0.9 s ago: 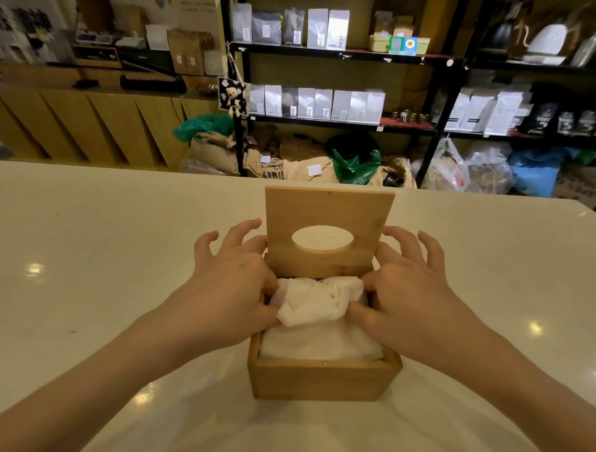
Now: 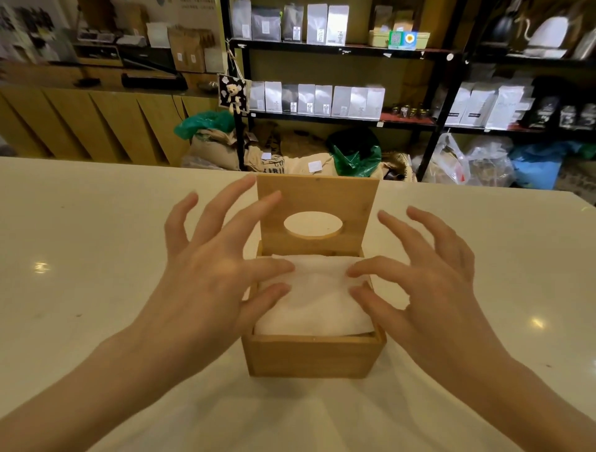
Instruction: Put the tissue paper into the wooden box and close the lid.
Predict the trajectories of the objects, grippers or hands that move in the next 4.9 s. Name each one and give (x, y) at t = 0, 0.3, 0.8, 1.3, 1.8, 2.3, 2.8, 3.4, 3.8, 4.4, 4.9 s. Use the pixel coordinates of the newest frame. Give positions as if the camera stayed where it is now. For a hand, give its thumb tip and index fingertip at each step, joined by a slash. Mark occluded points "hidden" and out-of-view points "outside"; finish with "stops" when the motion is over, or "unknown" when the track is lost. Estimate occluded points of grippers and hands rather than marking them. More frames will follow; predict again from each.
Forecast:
wooden lid with oval hole: (315, 217) (315, 217) (315, 217) (315, 217) (315, 217) (315, 217) (315, 217) (315, 217) (315, 217) (315, 217) (315, 230)
left hand: (292, 285)/(294, 287) (287, 303)/(274, 273) (293, 306)/(296, 246) (293, 301)/(294, 259) (294, 312)/(293, 268) (276, 307)/(274, 276) (294, 314)/(288, 267) (312, 310)/(313, 275) (311, 306)/(318, 278) (319, 207)/(308, 103) (305, 214)/(314, 192)
right hand: (352, 286)/(345, 281) (330, 303)/(319, 246) (338, 302)/(324, 252) (327, 297)/(316, 256) (325, 315)/(321, 270) (347, 322)/(350, 285) (320, 322)/(312, 271) (309, 299)/(304, 273) (314, 295)/(304, 272) (332, 210)/(341, 114) (341, 209)/(314, 197)

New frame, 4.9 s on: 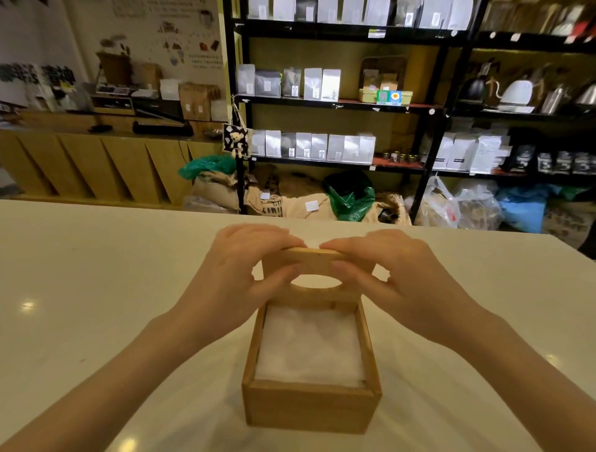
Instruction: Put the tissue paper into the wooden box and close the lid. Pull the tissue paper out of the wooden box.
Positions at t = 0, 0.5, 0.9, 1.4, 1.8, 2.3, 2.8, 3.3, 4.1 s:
wooden lid with oval hole: (314, 278) (313, 330) (314, 338) stops
white tissue sheet: hidden hidden hidden hidden hidden (308, 339) (304, 322) (301, 317) (317, 307)
left hand: (305, 264)/(312, 243) (305, 370)/(313, 334) (301, 386)/(311, 353) (306, 368)/(306, 292) (304, 367)/(304, 288) (305, 365)/(304, 289) (309, 366)/(308, 290) (300, 291)/(307, 291) (296, 292)/(304, 290)
right hand: (336, 260)/(313, 247) (337, 372)/(315, 334) (340, 391)/(321, 353) (302, 340)/(284, 337) (289, 343)/(279, 347) (292, 333)/(290, 339) (301, 299)/(297, 309) (305, 312)/(317, 296) (346, 281)/(336, 298)

